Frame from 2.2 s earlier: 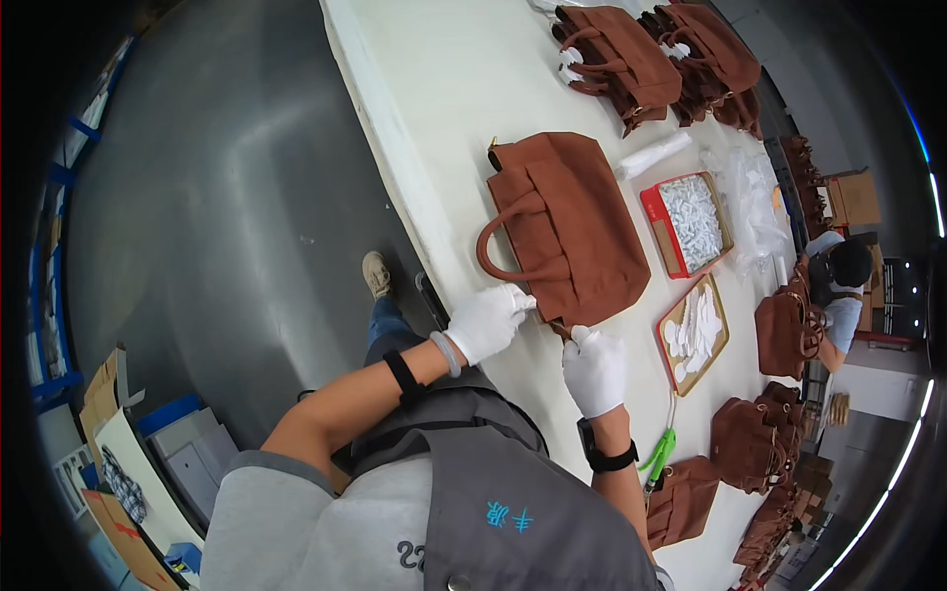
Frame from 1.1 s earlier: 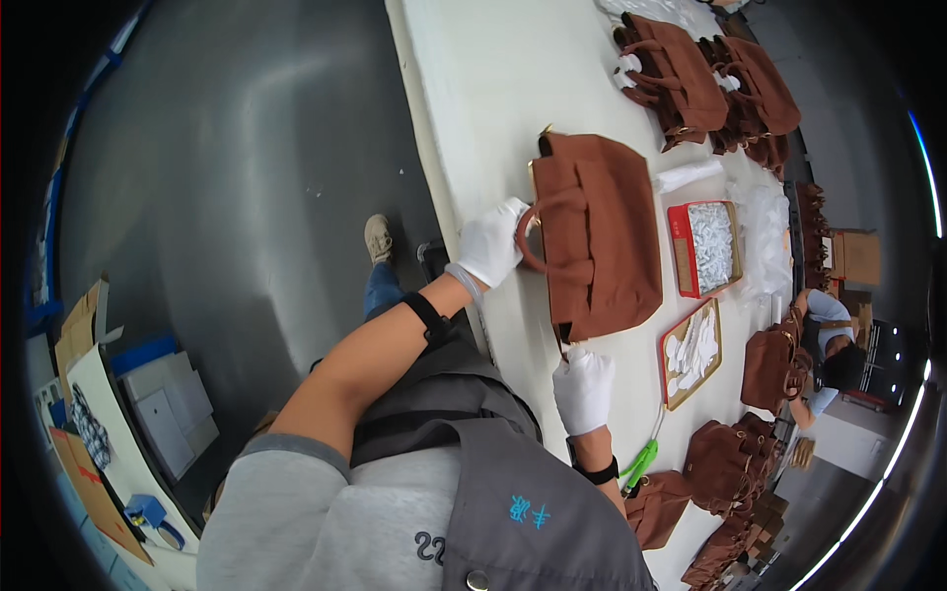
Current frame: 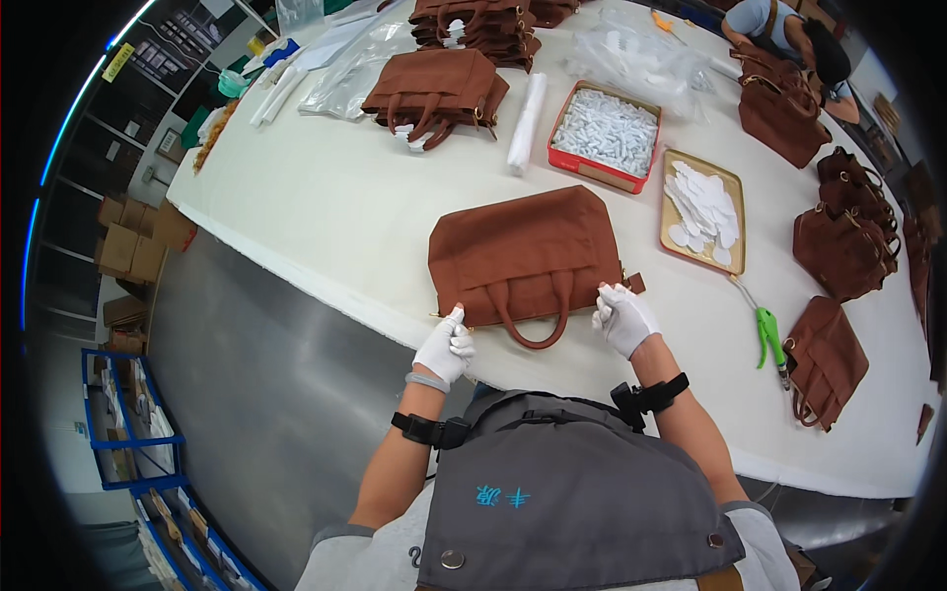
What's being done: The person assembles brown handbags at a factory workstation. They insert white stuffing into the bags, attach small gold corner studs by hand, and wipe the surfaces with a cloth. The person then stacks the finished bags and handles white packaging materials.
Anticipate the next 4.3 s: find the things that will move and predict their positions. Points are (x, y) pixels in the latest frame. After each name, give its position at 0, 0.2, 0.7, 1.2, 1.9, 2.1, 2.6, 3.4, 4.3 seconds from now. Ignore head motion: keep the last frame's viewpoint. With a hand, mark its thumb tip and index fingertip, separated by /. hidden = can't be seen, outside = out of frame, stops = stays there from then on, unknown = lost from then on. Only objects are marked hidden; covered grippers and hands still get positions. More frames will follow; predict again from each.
brown handbag: (525, 254) (530, 246) (516, 235) stops
left hand: (454, 304)/(456, 313) (452, 295)/(462, 304) (456, 282)/(454, 284) (475, 314)/(474, 308) (394, 396)/(389, 399) (328, 413)/(322, 406) (473, 166)/(517, 142) (609, 291)/(581, 279) (539, 328)/(544, 322)
right hand: (601, 282)/(611, 289) (614, 266)/(618, 272) (579, 258)/(588, 262) (609, 265)/(609, 269) (696, 396)/(689, 412) (717, 365)/(706, 370) (524, 298)/(525, 300) (602, 215)/(583, 210) (720, 221)/(712, 205)

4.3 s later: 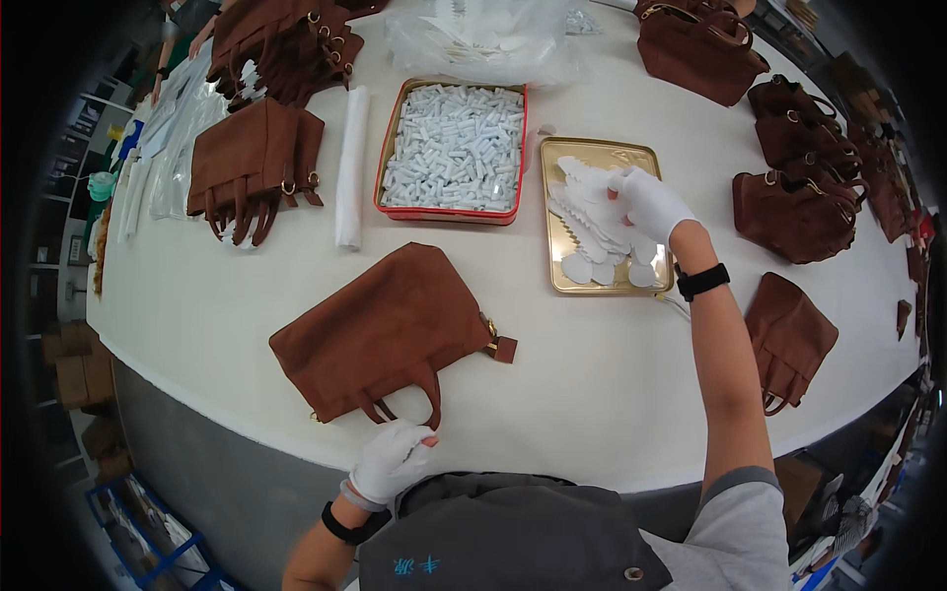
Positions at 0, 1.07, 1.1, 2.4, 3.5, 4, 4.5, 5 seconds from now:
brown handbag: (379, 331) (375, 310) (377, 308) (378, 311) (355, 312) stops
white paper handle tie: (610, 189) (438, 423) (440, 421) (419, 402) (398, 395) (397, 395) (395, 388) (394, 383)
left hand: (428, 445)/(430, 440) (424, 400)/(422, 393) (422, 397)/(421, 390) (414, 390)/(418, 388) (400, 383)/(403, 381) stops
right hand: (632, 213)/(619, 194) (453, 425)/(455, 422) (451, 423)/(455, 422) (433, 407)/(440, 407) (414, 410)/(413, 407) (417, 417)/(414, 410) stops

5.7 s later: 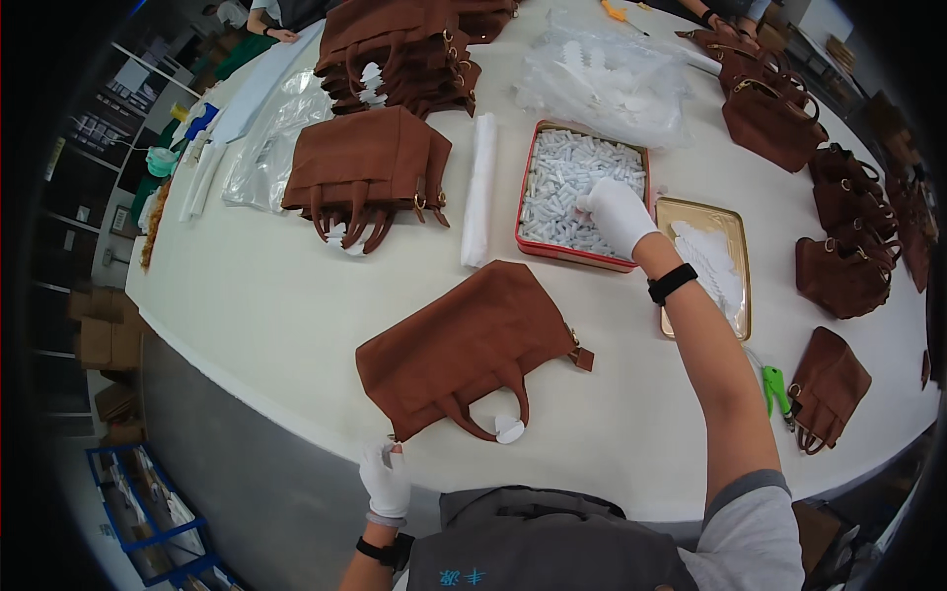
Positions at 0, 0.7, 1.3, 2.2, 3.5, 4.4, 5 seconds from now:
brown handbag: (462, 347) (461, 327) (462, 330) (474, 332) (351, 154) (381, 166) (380, 154)
white paper handle tie: (509, 428) (509, 428) (509, 428) (509, 428) (324, 224) (372, 244) (354, 234)
small white zipper-pull sleeve: (580, 208) (459, 460) (439, 402) hidden hidden hidden hidden
left hand: (397, 449)/(390, 444) (422, 413)/(414, 402) (415, 394)/(413, 386) (431, 413)/(425, 409) (289, 130)/(298, 136) (331, 137)/(329, 151) (308, 132)/(311, 130)
right hand: (588, 212)/(582, 209) (465, 465)/(464, 463) (449, 412)/(448, 406) (467, 426)/(467, 421) (393, 132)/(420, 129) (450, 109)/(478, 121) (451, 115)/(479, 128)

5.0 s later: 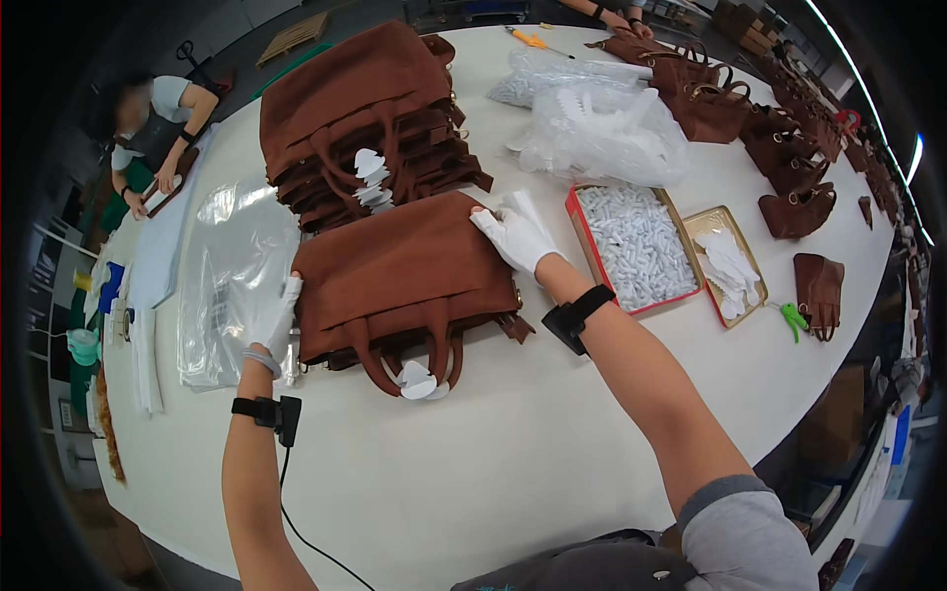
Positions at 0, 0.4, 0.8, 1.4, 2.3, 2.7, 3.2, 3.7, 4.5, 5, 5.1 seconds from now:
brown handbag: (818, 293) (818, 293) (818, 293) (818, 293) (788, 286) (794, 270) (656, 436) (636, 449) (626, 461) (650, 472) (639, 472)
left hand: (289, 273)/(280, 267) (311, 404)/(322, 390) (326, 343)/(325, 338) (383, 388)/(375, 374) (642, 426)/(636, 412) (655, 414)/(649, 402) (636, 527)/(601, 479) (702, 494)/(709, 474) (694, 504)/(693, 494) (599, 497)/(600, 491) (605, 454)/(604, 447)
right hand: (489, 207)/(503, 211) (644, 375)/(636, 381) (648, 421)/(640, 424) (651, 417)/(638, 417) (796, 329)/(796, 333) (812, 306)/(813, 306) (728, 412)/(717, 404) (691, 430)/(687, 426) (688, 427)/(671, 422) (696, 373)/(687, 361) (679, 389)/(664, 365)

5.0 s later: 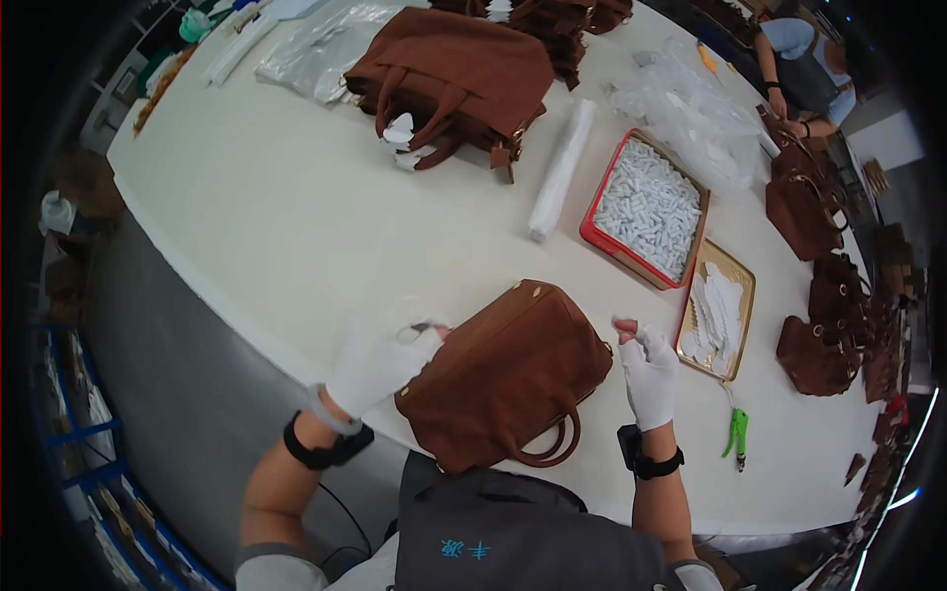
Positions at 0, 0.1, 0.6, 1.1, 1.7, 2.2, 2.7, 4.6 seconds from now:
brown handbag: (503, 375) (481, 362) (496, 326) (501, 337) (498, 310) (499, 358) (480, 343) (504, 371)
gold stud film scraps: hidden hidden hidden (518, 253) (536, 286) (471, 220) (416, 358) (360, 380)
left hand: (439, 335)/(445, 334) (480, 307)/(485, 305) (541, 312)/(538, 305) (510, 257)/(514, 251) (524, 295)/(524, 291) (469, 242)/(467, 244) (405, 362)/(407, 359) (362, 380)/(366, 378)
right hand: (621, 341)/(622, 324) (594, 339)/(599, 306) (583, 350)/(592, 310) (584, 356)/(594, 322) unknown

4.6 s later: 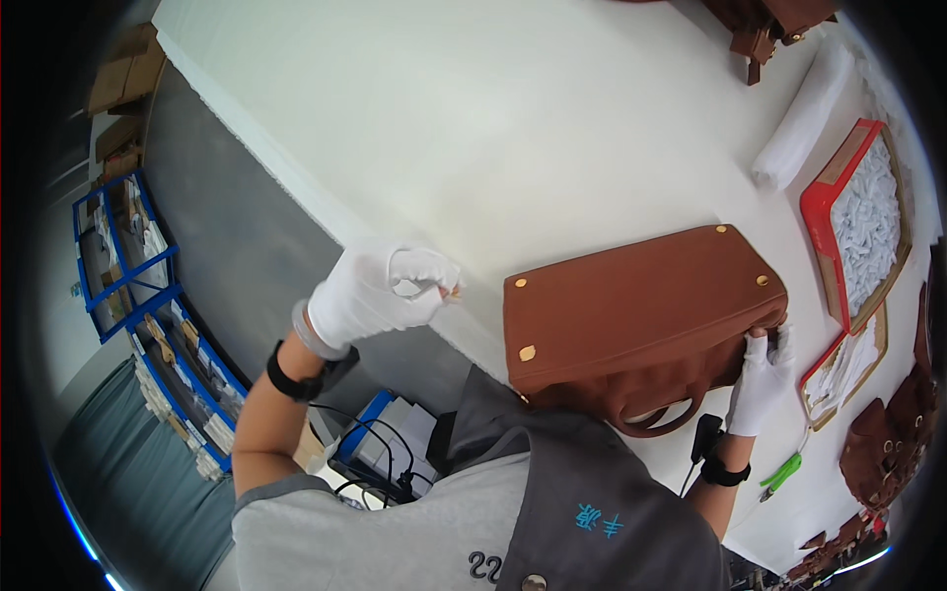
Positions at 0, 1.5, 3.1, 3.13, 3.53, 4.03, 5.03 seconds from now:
brown handbag: (641, 318) (646, 319) (689, 364) stops
brown handbag: (876, 455) (876, 455) (876, 455) (876, 455) (876, 455) (863, 460) (655, 397)
gold stud film scraps: (451, 294) (531, 354) (674, 529) (687, 524) (723, 534) (728, 542) (752, 516)
left hand: (455, 292)/(462, 294) (507, 346)/(522, 345) (671, 538)/(671, 537) (673, 538)/(671, 532) (792, 519)/(811, 503) (888, 467)/(891, 468) (646, 437)/(655, 426)
right hand: (755, 325)/(768, 303) (754, 321)/(766, 301) (677, 520)/(680, 517) (694, 515)/(694, 509) (720, 537)/(723, 532) (726, 544)/(725, 544) (754, 516)/(751, 516)

